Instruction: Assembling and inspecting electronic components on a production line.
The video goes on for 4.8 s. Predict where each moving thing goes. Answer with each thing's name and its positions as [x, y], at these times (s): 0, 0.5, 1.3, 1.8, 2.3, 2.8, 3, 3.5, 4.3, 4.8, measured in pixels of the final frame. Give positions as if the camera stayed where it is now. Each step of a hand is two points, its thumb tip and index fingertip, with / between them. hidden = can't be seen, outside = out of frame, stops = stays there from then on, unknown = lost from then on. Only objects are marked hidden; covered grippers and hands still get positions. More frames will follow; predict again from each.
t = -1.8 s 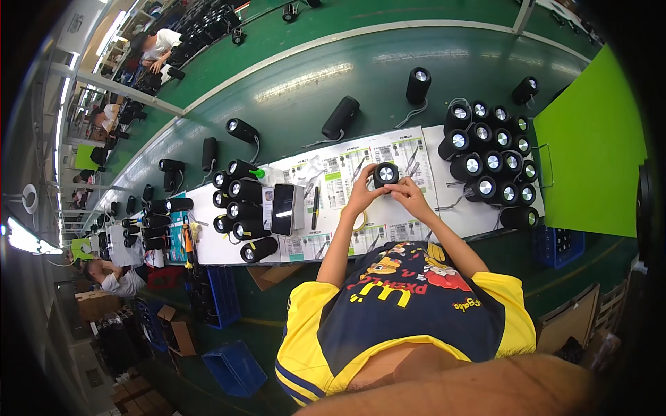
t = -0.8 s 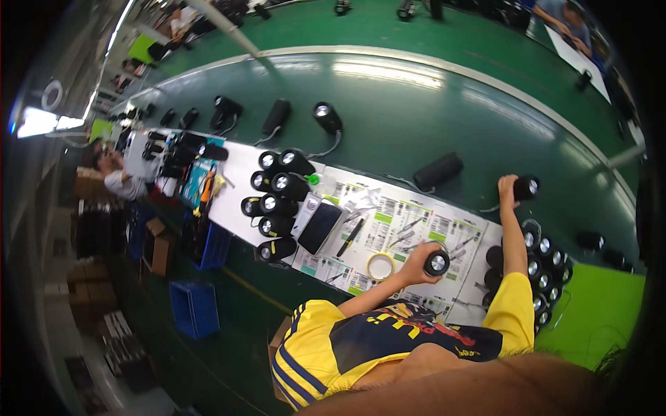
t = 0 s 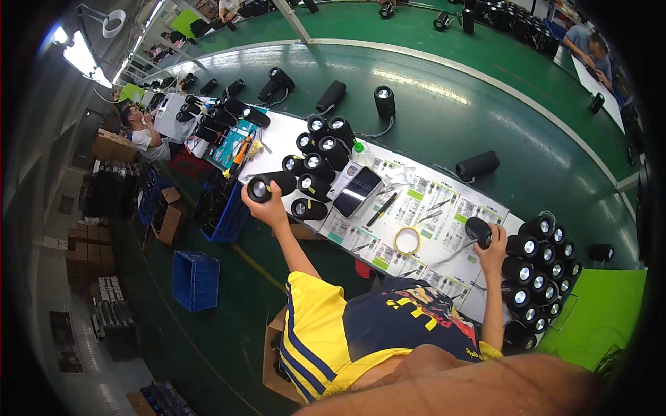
black cylindrical speaker: [271, 186] [287, 186] stops
black cylindrical speaker: [480, 232] [591, 300] [474, 266] [476, 252] [466, 251] [460, 260] [448, 265] [476, 259] [449, 250] [468, 212]
left hand: [272, 181]/[249, 184] [291, 185]/[278, 182] [454, 279]/[472, 221] [469, 246]/[464, 195] [460, 233]/[460, 206] [440, 244]/[441, 202] [415, 230]/[455, 219] [449, 230]/[472, 238] [440, 223]/[466, 216] [467, 232]/[468, 193]

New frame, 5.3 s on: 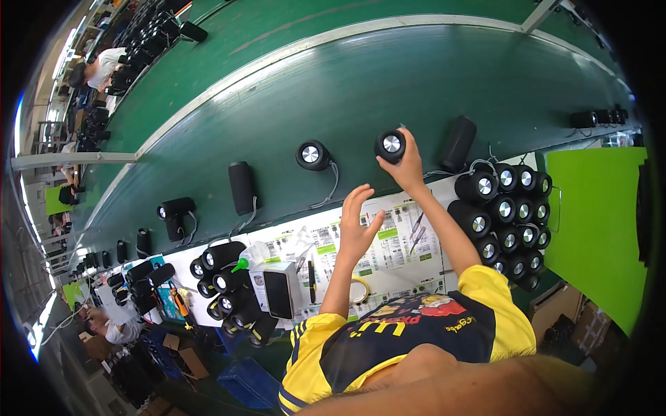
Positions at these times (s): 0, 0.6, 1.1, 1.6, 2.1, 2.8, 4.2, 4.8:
black cylindrical speaker: [390, 146] [421, 127] stops
black cylindrical speaker: [457, 144] [467, 142] [488, 143] [522, 320] [512, 294] [512, 287] [515, 294] [515, 294]
black cylindrical speaker: [313, 156] [313, 156] [337, 155] [419, 299] [489, 290] [498, 291] [484, 257] [491, 261]
left hand: [381, 214]/[371, 193] [334, 174]/[307, 159] [350, 158]/[322, 139] [407, 291]/[396, 261] [482, 287]/[483, 262] [488, 289]/[490, 264] outside outside
right hand: [381, 158]/[400, 131] [449, 131]/[440, 111] [482, 152]/[475, 124] [505, 319]/[527, 290] [495, 288]/[516, 268] [487, 283]/[512, 269] [482, 262]/[494, 261] [472, 259]/[490, 262]

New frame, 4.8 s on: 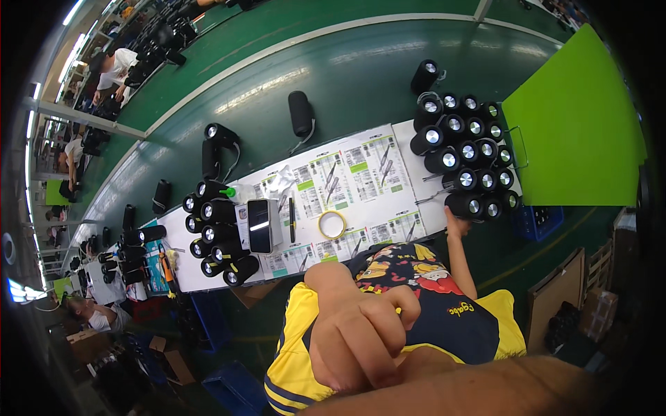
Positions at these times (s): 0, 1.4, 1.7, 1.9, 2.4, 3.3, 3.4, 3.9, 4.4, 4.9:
black cylindrical speaker: [301, 113] [300, 95] [359, 148] [401, 133] [514, 250] [379, 233] [357, 220] [368, 226] [363, 221] [372, 215]
left hand: [334, 390]/[351, 394] [244, 220]/[247, 204] [247, 211]/[251, 192] [280, 223]/[289, 203] [391, 263]/[369, 210] [329, 203]/[317, 183] [306, 197]/[304, 179] [319, 201]/[317, 179] [325, 213]/[318, 185] [302, 220]/[332, 186]
right hand: [446, 210]/[467, 215] [327, 121]/[329, 96] [363, 167]/[377, 143] [443, 185]/[449, 115] [544, 249]/[531, 172] [377, 289]/[391, 278] [384, 310]/[390, 298] [398, 230]/[379, 203] [382, 250]/[388, 203] [400, 237]/[409, 183]

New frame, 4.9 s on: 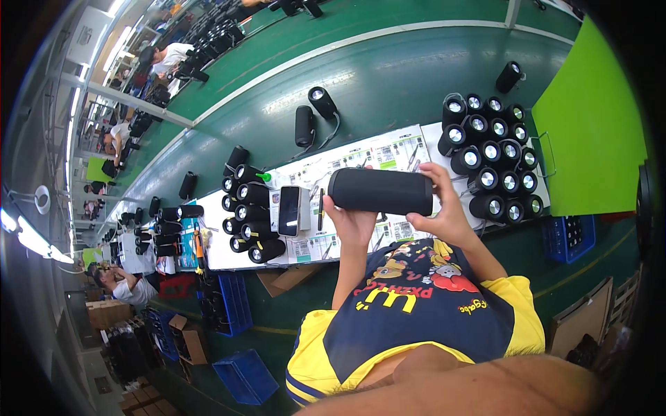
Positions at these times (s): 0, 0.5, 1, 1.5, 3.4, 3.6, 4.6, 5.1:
black cylindrical speaker: [381, 191] [379, 206] [397, 190] [404, 107] [424, 77] stops
black cylindrical speaker: [323, 102] [323, 102] [323, 102] [323, 102] [501, 148] [452, 208] [376, 196] [372, 196]
left hand: [320, 196]/[352, 169] [343, 179]/[387, 173] [408, 207]/[386, 163] [383, 153]/[374, 149] [260, 398]/outside [321, 269]/[294, 237] [385, 199]/[341, 162] [337, 182]/[327, 165]
right hand: [411, 220]/[421, 168] [403, 256]/[394, 226] [401, 215]/[408, 158] [397, 112]/[411, 88] [515, 204]/[546, 129] [477, 270]/[534, 169] [397, 226]/[409, 224] [416, 227]/[415, 209]

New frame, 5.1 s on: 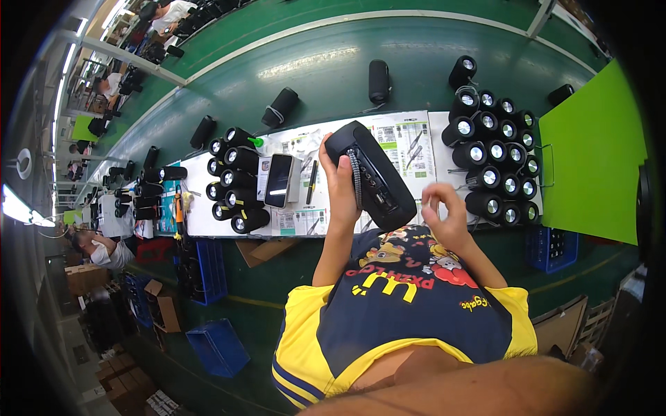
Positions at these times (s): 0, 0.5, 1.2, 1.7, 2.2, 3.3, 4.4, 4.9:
black cylindrical speaker: [371, 176] [391, 171] [411, 175] [401, 183] [402, 183] [378, 111] [379, 134] [372, 149]
black cylindrical speaker: [379, 81] [379, 81] [379, 81] [379, 81] [379, 81] [379, 81] [422, 75] [440, 107]
left hand: [342, 156]/[331, 137] [368, 177]/[347, 138] [370, 165]/[394, 153] [360, 160]/[400, 158] [403, 223]/[388, 152] [382, 133]/[377, 104] [386, 149]/[373, 125] [382, 164]/[364, 140]
right hand: [418, 216]/[420, 197] [409, 218]/[420, 171] [422, 209]/[441, 163] [400, 230]/[416, 187] [397, 218]/[409, 154] [382, 132]/[382, 105] [431, 99]/[429, 79] [441, 120]/[432, 106]

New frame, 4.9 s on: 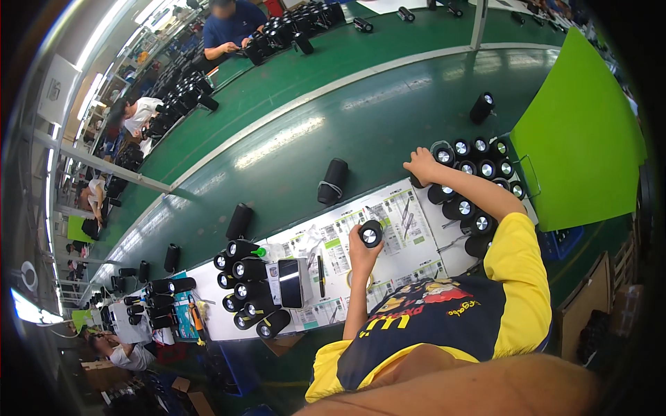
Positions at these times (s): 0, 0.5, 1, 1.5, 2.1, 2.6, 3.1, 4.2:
black cylindrical speaker: [369, 234] [365, 247] [368, 248] [368, 247] [367, 247] [369, 249] [366, 250] [358, 250]
black cylindrical speaker: [333, 181] [333, 181] [333, 181] [333, 181] [333, 181] [363, 167] [378, 171] [437, 214]
left hand: [381, 243]/[359, 226] [379, 253]/[355, 240] [379, 254]/[358, 241] [380, 253]/[358, 240] [380, 252]/[360, 240] [380, 254]/[359, 241] [378, 255]/[357, 243] [372, 249]/[348, 245]
right hand: [424, 179]/[411, 169] [418, 184]/[406, 166] [428, 185]/[414, 169] [419, 185]/[409, 166] [403, 209]/[393, 196] [374, 181]/[360, 175] [385, 187]/[378, 158] [446, 215]/[429, 206]

